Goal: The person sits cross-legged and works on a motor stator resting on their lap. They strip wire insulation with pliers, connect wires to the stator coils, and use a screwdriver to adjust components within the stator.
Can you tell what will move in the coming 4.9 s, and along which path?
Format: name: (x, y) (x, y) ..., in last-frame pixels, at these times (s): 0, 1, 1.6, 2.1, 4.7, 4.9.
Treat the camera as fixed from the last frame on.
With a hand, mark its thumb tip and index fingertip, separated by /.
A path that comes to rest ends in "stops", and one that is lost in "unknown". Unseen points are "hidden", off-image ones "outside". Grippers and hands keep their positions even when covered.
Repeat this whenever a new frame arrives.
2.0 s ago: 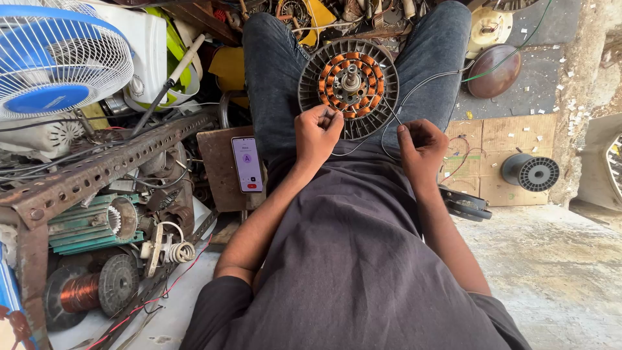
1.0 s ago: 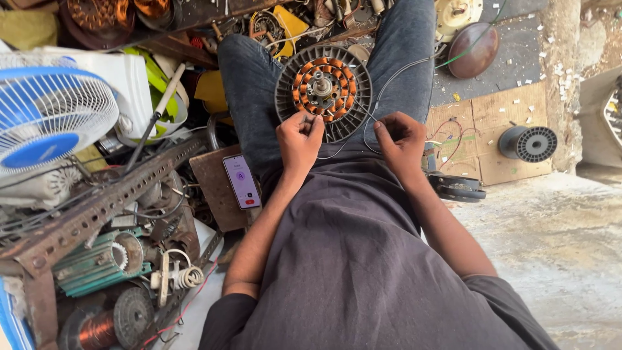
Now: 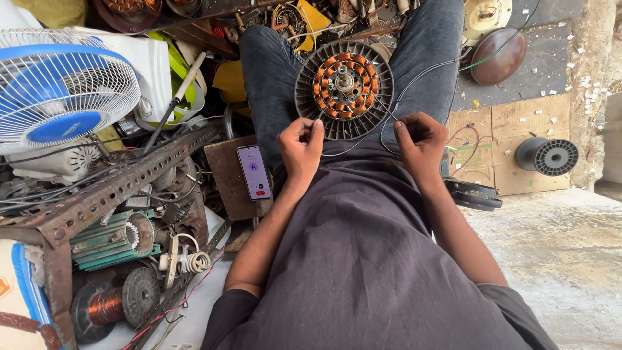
black and green test lead cable: (410, 83) (411, 83) (417, 76) (409, 80) outside outside
left hand: (319, 121)/(317, 134) (335, 120)/(330, 134) (317, 109)/(316, 120) (326, 102)/(324, 114) (407, 237)/(444, 227) (395, 240)/(434, 233)
right hand: (398, 123)/(398, 126) (397, 124)/(398, 128) (397, 123)/(397, 127) (395, 124)/(395, 128) outside outside

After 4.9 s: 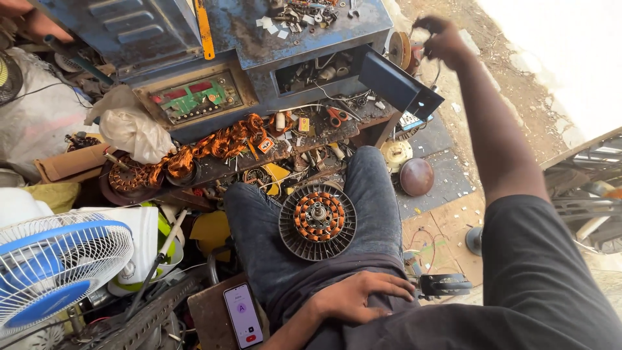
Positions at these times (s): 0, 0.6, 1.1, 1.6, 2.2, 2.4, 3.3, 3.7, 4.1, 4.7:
round motor stator with copper coils: (318, 222) (318, 222) (318, 222) (318, 222) (298, 194) (300, 189) (317, 211) (332, 206) (308, 234) (317, 201)
black and green test lead cable: (436, 74) (423, 63) hidden hidden hidden hidden hidden hidden hidden hidden
red and black twisted wire: outside outside outside outside outside outside outside outside outside (235, 298)
left hand: (384, 318)/(411, 301) (373, 312)/(391, 303) (360, 306)/(375, 295) (293, 232)/(287, 225) (317, 213)/(312, 210) (297, 193)/(291, 185) (301, 188)/(294, 173) (321, 208)/(314, 195) (329, 281)/(327, 267) (326, 228)/(322, 218)
right hand: (422, 45)/(412, 23) (414, 30)/(405, 3) (440, 51)/(440, 38) (364, 205)/(363, 198) (331, 194)/(327, 183) (336, 180)/(332, 170) (302, 222)/(293, 216) outside (223, 274)/(210, 270) (320, 161)/(319, 157)

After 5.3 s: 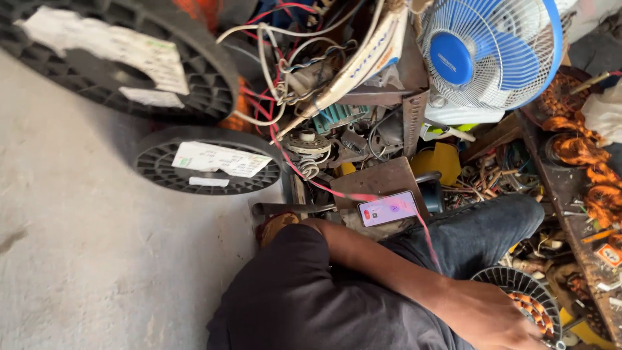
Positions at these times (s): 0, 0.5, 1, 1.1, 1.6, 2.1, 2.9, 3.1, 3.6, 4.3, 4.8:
round motor stator with copper coils: (517, 309) (517, 309) (517, 309) (517, 309) (517, 309) (519, 306) (526, 303) (529, 303) (534, 310) (540, 318) (547, 312)
red and black twisted wire: (355, 196) (331, 191) (455, 316) (437, 308) (433, 281) (357, 158) (361, 163) (360, 163) (356, 154) (361, 146) (475, 240)
left hand: outside/(521, 343) (533, 334)/(547, 338) (525, 302)/(530, 299) (532, 310)/(533, 306) (549, 298)/(548, 295) (581, 322)/(579, 306) (603, 326)/(603, 313) (603, 327)/(598, 312) (604, 329)/(596, 315) (598, 314)/(583, 299) (607, 290)/(593, 293)
right hand: (552, 305)/(557, 303) (546, 286)/(552, 282) (603, 343)/(599, 346) outside outside (529, 341)/(552, 337) (537, 332)/(551, 324) (540, 336)/(552, 326) (540, 339)/(550, 328) (542, 345)/(552, 334) outside

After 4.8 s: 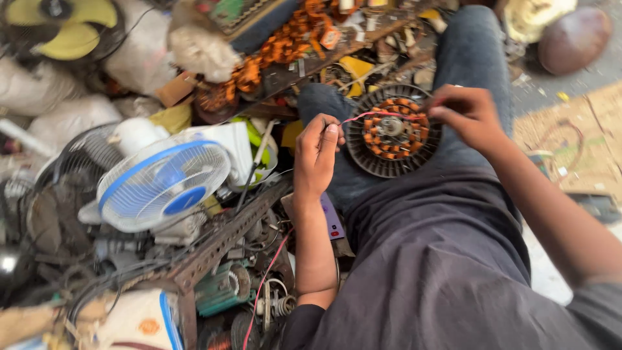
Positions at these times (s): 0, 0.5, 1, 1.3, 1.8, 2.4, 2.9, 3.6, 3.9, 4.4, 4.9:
red and black twisted wire: (358, 117) (305, 155) (304, 160) (275, 161) (280, 189) (286, 202) (269, 197) (264, 202) (262, 201) (252, 211) (317, 208)
left hand: (334, 121)/(341, 126) (259, 168)/(265, 165) (257, 177)/(261, 177) (271, 178)/(275, 179) (248, 182)/(255, 175) (218, 185)/(229, 183) (202, 191)/(212, 187) (194, 215)/(201, 211) (196, 215)/(203, 209) (189, 239)/(189, 232) (306, 198)/(301, 194)
right hand: (434, 110)/(431, 108) (374, 166)/(375, 169) (372, 164)/(372, 160) (343, 172)/(341, 145) (319, 178)/(314, 179) (321, 211)/(316, 215) (317, 199)/(321, 210) (320, 197)/(316, 203) (317, 194)/(319, 205) (311, 195)/(313, 208) (321, 187)/(319, 194)

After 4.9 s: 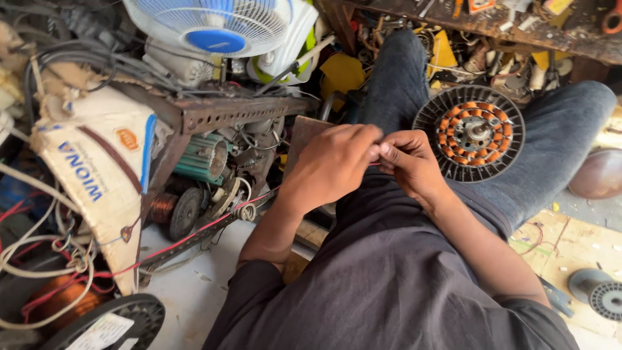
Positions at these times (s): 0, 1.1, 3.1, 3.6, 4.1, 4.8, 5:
red and black twisted wire: (371, 163) (367, 164) (332, 123) (343, 127) (341, 130) (353, 140) (354, 138)
orange-handled scissors: (612, 17) (612, 17) hidden (377, 172) (376, 178) (374, 174) (383, 168)
left hand: (380, 147)/(375, 139) (388, 157)/(376, 159) (328, 117)/(333, 123) (349, 129)/(348, 132) (347, 131)/(345, 132) (359, 139)/(357, 139) (360, 139)/(358, 140)
right hand: (384, 147)/(375, 151) (380, 168)/(380, 165) unknown

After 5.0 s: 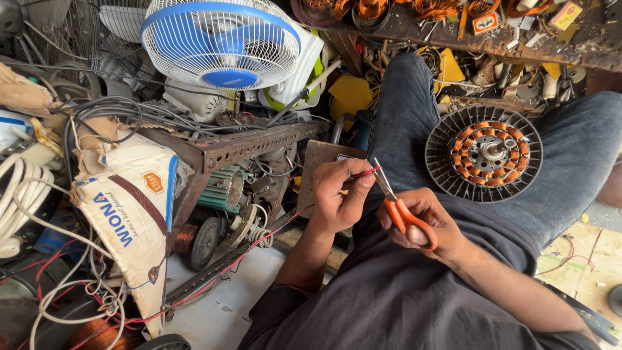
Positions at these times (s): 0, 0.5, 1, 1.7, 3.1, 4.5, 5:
red and black twisted wire: (365, 173) (374, 187) (348, 157) (369, 155) (420, 159) (422, 172) (426, 165)
orange-handled scissors: (396, 204) (395, 207) (584, 165) (525, 189) (513, 201) stops
left hand: (371, 175)/(370, 175) (367, 180)/(368, 180) (323, 138)/(342, 138) (362, 129)/(366, 126) (403, 140)/(405, 134) (363, 124)/(365, 117) (368, 124)/(372, 117)
right hand: (409, 234)/(389, 228) (405, 239)/(392, 231) (544, 189)/(567, 185) (513, 199)/(536, 193) (444, 168)/(445, 166) outside/(617, 145) outside/(618, 142)

